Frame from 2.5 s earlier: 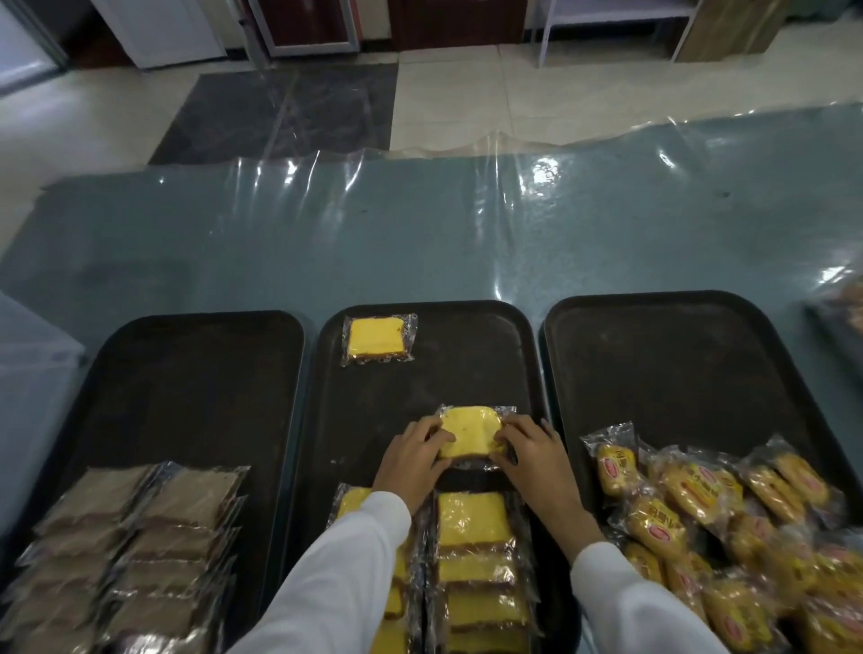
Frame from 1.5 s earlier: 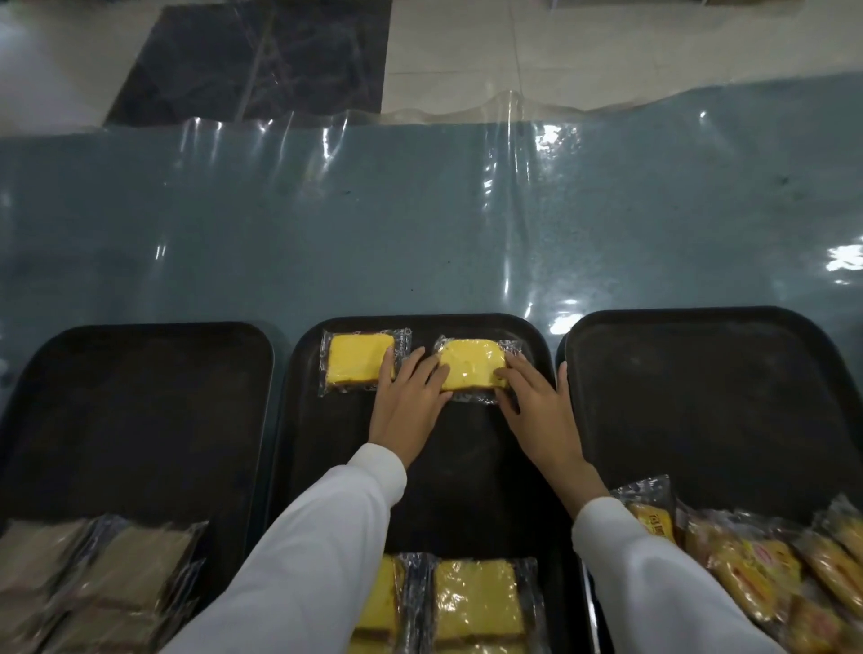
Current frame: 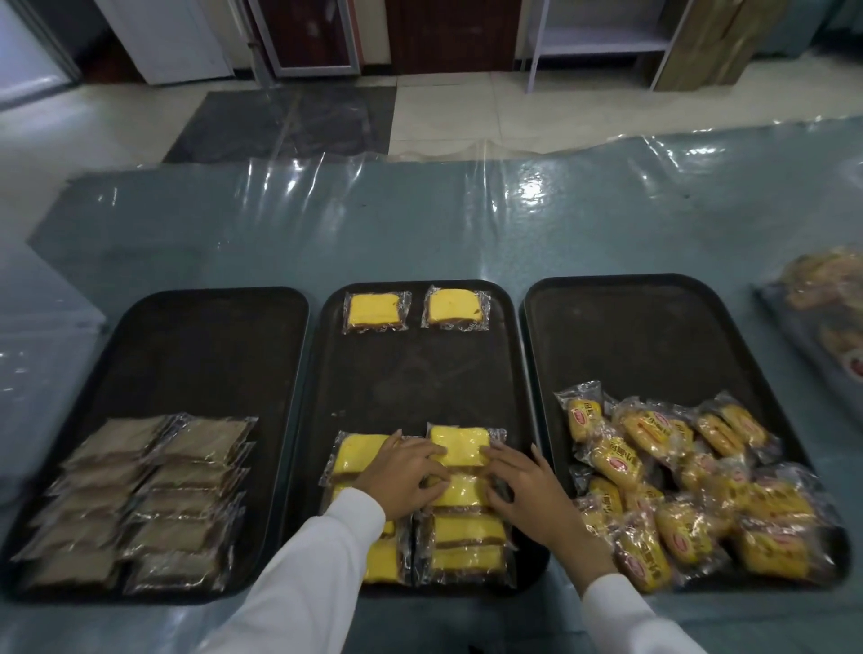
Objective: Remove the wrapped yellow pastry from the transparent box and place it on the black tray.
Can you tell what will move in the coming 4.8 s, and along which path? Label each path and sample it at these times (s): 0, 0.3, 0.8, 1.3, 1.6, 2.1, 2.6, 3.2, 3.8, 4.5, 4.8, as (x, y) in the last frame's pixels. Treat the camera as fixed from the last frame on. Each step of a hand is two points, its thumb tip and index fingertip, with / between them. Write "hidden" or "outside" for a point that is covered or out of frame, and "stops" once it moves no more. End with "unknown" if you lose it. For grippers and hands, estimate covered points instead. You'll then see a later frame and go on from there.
wrapped yellow pastry: (460, 446) (460, 423) (460, 374) (459, 353) (460, 355) (460, 355) (460, 355) (460, 355) (459, 352) stops
wrapped yellow pastry: (364, 453) (364, 453) (364, 453) (364, 453) (364, 453) (369, 452) (365, 427) (370, 371) (375, 355) stops
left hand: (447, 481)/(449, 477) (449, 450)/(450, 449) (449, 397)/(450, 399) (446, 375)/(446, 378) (405, 403)/(409, 402) (359, 470)/(349, 486) (354, 463)/(357, 462) (363, 405)/(365, 401) (383, 386)/(374, 336) (385, 375)/(388, 331) (387, 377)/(387, 330)
right hand: (487, 489)/(479, 476) (487, 470)/(479, 452) (486, 423)/(479, 399) (485, 397)/(478, 374) (474, 426)/(464, 407) (404, 486)/(390, 481) (395, 474)/(384, 454) (393, 414)/(394, 399) (431, 387)/(437, 339) (437, 373)/(442, 324) (440, 378)/(444, 327)

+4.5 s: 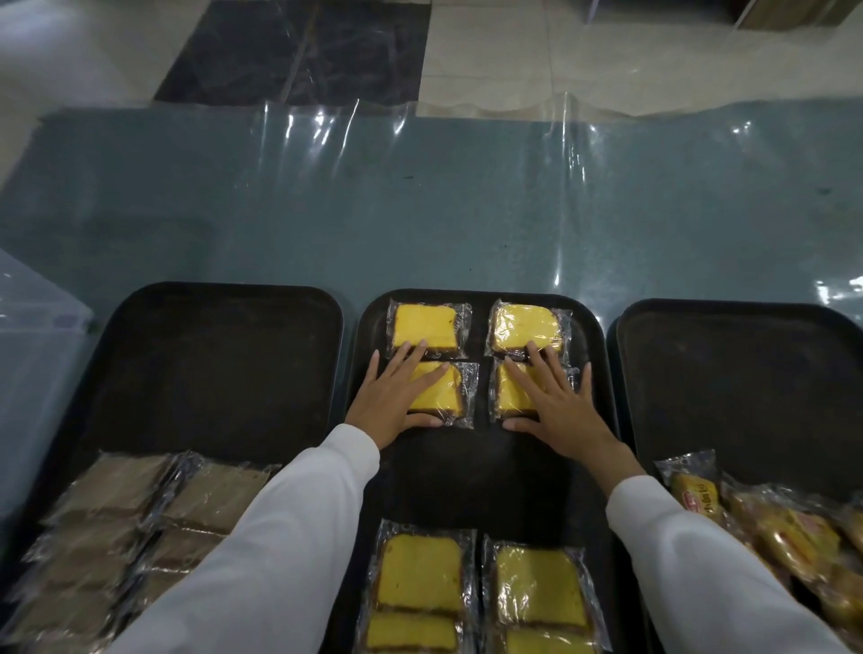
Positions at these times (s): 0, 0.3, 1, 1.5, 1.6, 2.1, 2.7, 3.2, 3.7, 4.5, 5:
wrapped yellow pastry: (538, 585) (538, 585) (538, 590) (539, 546) (539, 529) (540, 475) stops
wrapped yellow pastry: (419, 572) (419, 572) (419, 572) (419, 572) (419, 572) (419, 572) (438, 580) (424, 569) (428, 491) (428, 475) (428, 475)
left hand: (439, 419)/(444, 360) (443, 427)/(444, 363) (513, 638)/(509, 619) (516, 620)/(517, 588) (524, 611)/(518, 568) (535, 549)/(521, 513) (458, 575)/(450, 536) (412, 611)/(400, 603) (419, 546)/(408, 530) (478, 578)/(479, 550) outside/(519, 650)
right hand: (504, 421)/(513, 357) (511, 433)/(518, 365) (570, 646)/(561, 621) (579, 613)/(560, 589) (578, 596)/(560, 562) (573, 535)/(562, 501) (517, 590)/(491, 557) (458, 637)/(442, 615) (459, 562)/(447, 530) (530, 601)/(513, 571) outside

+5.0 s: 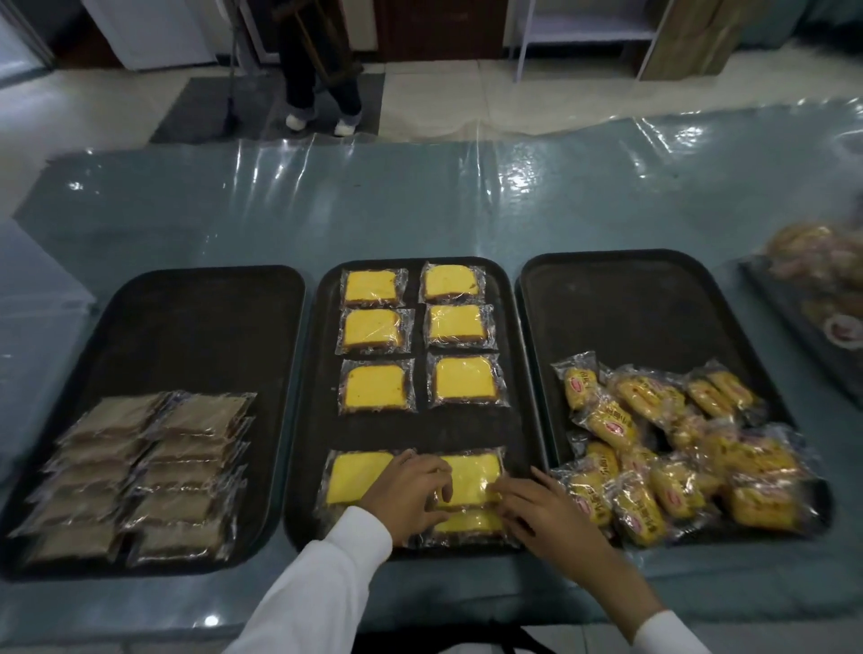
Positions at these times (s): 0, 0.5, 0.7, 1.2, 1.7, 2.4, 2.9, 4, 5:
wrapped yellow pastry: (471, 479) (468, 441) stops
wrapped yellow pastry: (357, 477) (357, 477) (357, 477) (357, 477) (357, 477) (356, 475) (363, 441) stops
left hand: (451, 512)/(446, 494) (447, 469)/(451, 458) (450, 463)/(452, 446) (463, 465)/(456, 410) (461, 458)/(457, 411) (354, 512)/(347, 471) (361, 472)/(356, 438) (361, 466)/(359, 400) (348, 476)/(351, 426)
right hand: (508, 524)/(499, 516) (501, 495)/(485, 472) (497, 491)/(483, 468) (484, 546)/(463, 508) (495, 532)/(467, 500) (397, 520)/(384, 497) (404, 485)/(391, 466) (379, 454)/(382, 406) (384, 514)/(381, 461)

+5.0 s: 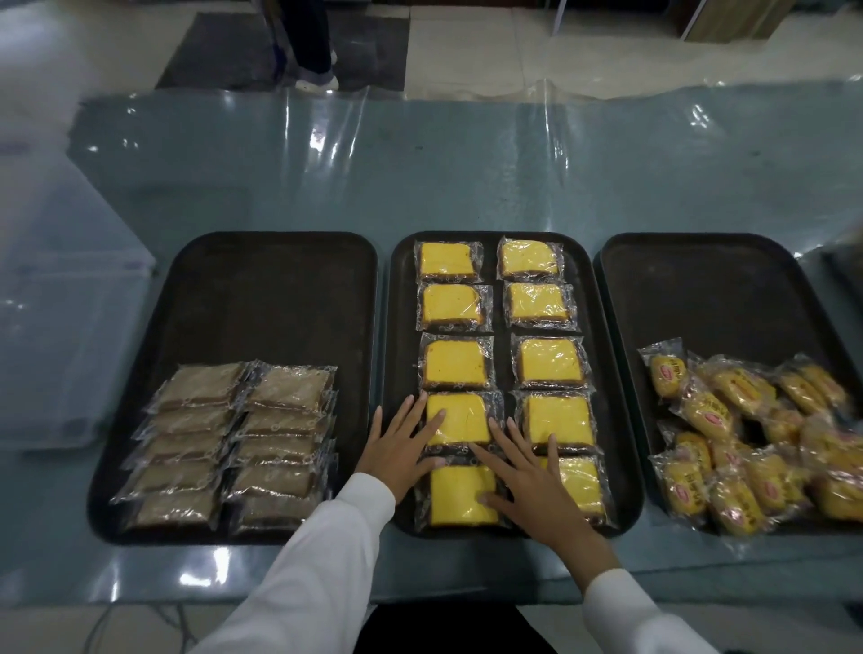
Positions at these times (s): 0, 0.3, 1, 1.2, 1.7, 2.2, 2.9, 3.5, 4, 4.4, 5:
wrapped brown pastry: (290, 388) (290, 388) (290, 389) (294, 385) (303, 362) (315, 319) (326, 261) stops
wrapped brown pastry: (280, 423) (280, 423) (280, 423) (280, 423) (280, 423) (280, 423) (280, 423) (280, 423) (286, 410) (289, 399) (310, 347)
left hand: (443, 455)/(441, 405) (419, 456)/(406, 418) (267, 419)/(276, 408) (264, 416)/(270, 407) (276, 395)/(284, 392) (294, 350)/(300, 346) (309, 291)/(315, 285) (266, 351)/(280, 344) (259, 433)/(264, 433) (268, 426)/(273, 424) (292, 382)/(297, 378)
right hand: (481, 494)/(474, 442) (470, 472)/(460, 434) (313, 442)/(304, 409) (290, 444)/(292, 415) (288, 410)/(307, 394) (310, 361)/(326, 350) (329, 301)/(340, 293) (328, 359)/(326, 342) (298, 442)/(297, 430) (296, 444)/(304, 433) (320, 394)/(325, 382)

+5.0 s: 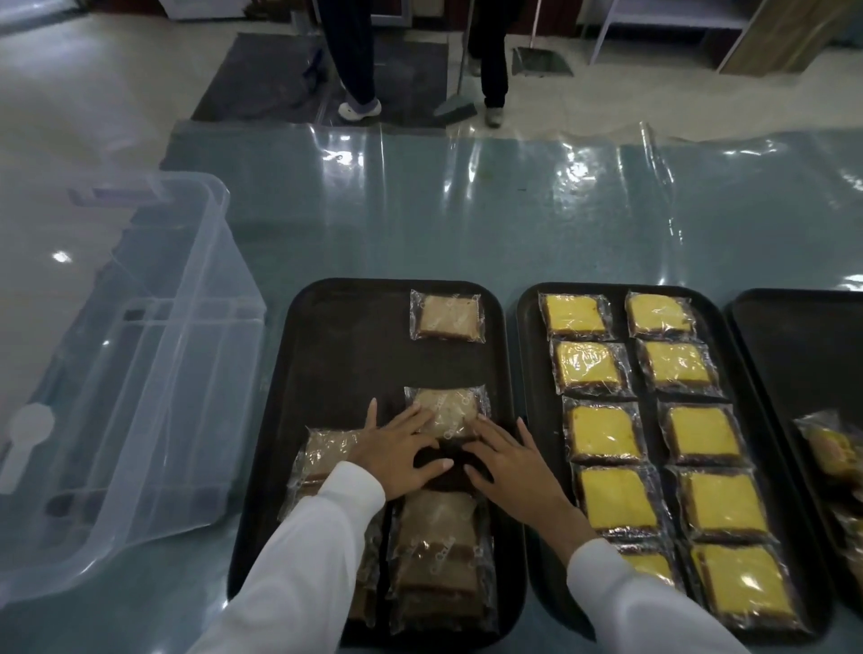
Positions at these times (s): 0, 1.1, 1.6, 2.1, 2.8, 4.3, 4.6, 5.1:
wrapped brown pastry: (448, 411) (451, 367) stops
wrapped brown pastry: (437, 521) (437, 521) (434, 518) (442, 499) (450, 439) stops
wrapped brown pastry: (437, 572) (437, 572) (437, 572) (437, 572) (437, 572) (452, 519) (454, 506) (454, 507)
wrapped brown pastry: (441, 608) (441, 608) (441, 608) (441, 608) (441, 608) (441, 608) (441, 608) (451, 587)
left hand: (450, 459)/(437, 447) (423, 412)/(424, 408) (419, 514)/(412, 507) (431, 531)/(425, 523) (437, 480)/(434, 462) (428, 549)/(427, 523) (429, 530)/(429, 502) (407, 573)/(427, 526)
right hand: (470, 468)/(465, 450) (478, 434)/(470, 417) (462, 535)/(455, 517) (472, 550)/(464, 542) (471, 496)/(466, 474) (477, 552)/(476, 523) (486, 540)/(489, 518) (500, 583)/(507, 573)

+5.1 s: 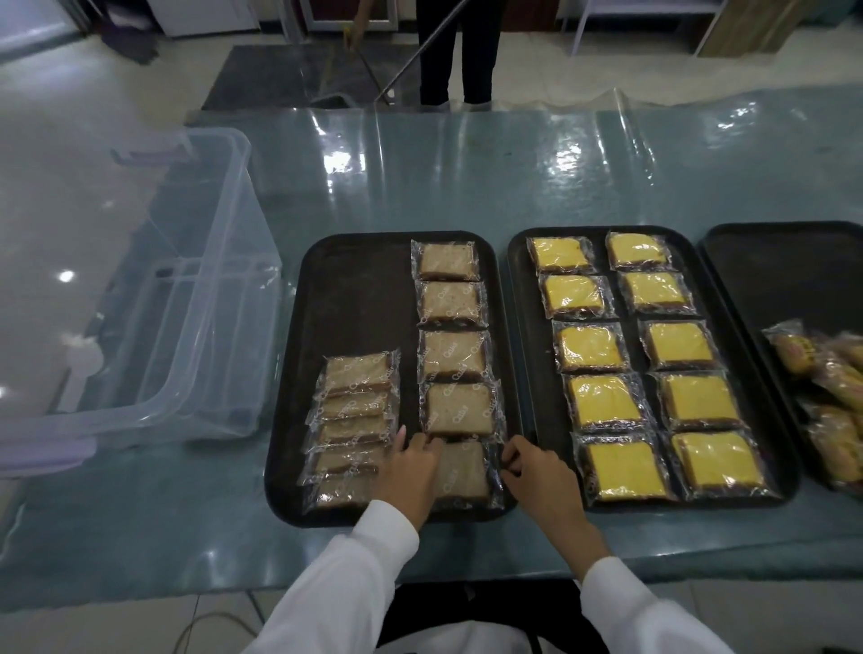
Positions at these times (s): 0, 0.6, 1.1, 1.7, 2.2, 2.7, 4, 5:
left hand: (421, 462)/(436, 425) (429, 482)/(439, 456) (433, 468)/(440, 439) (435, 394)/(444, 374) (433, 381)/(437, 358) (451, 315)/(434, 277) (447, 359)/(435, 307) (451, 420)/(453, 365)
right hand: (503, 472)/(509, 462) (510, 486)/(510, 478) (495, 436)/(498, 424) (495, 394)/(488, 378) (488, 375)/(475, 356) (467, 320)/(471, 285) (474, 355)/(478, 316) (480, 424)/(490, 375)

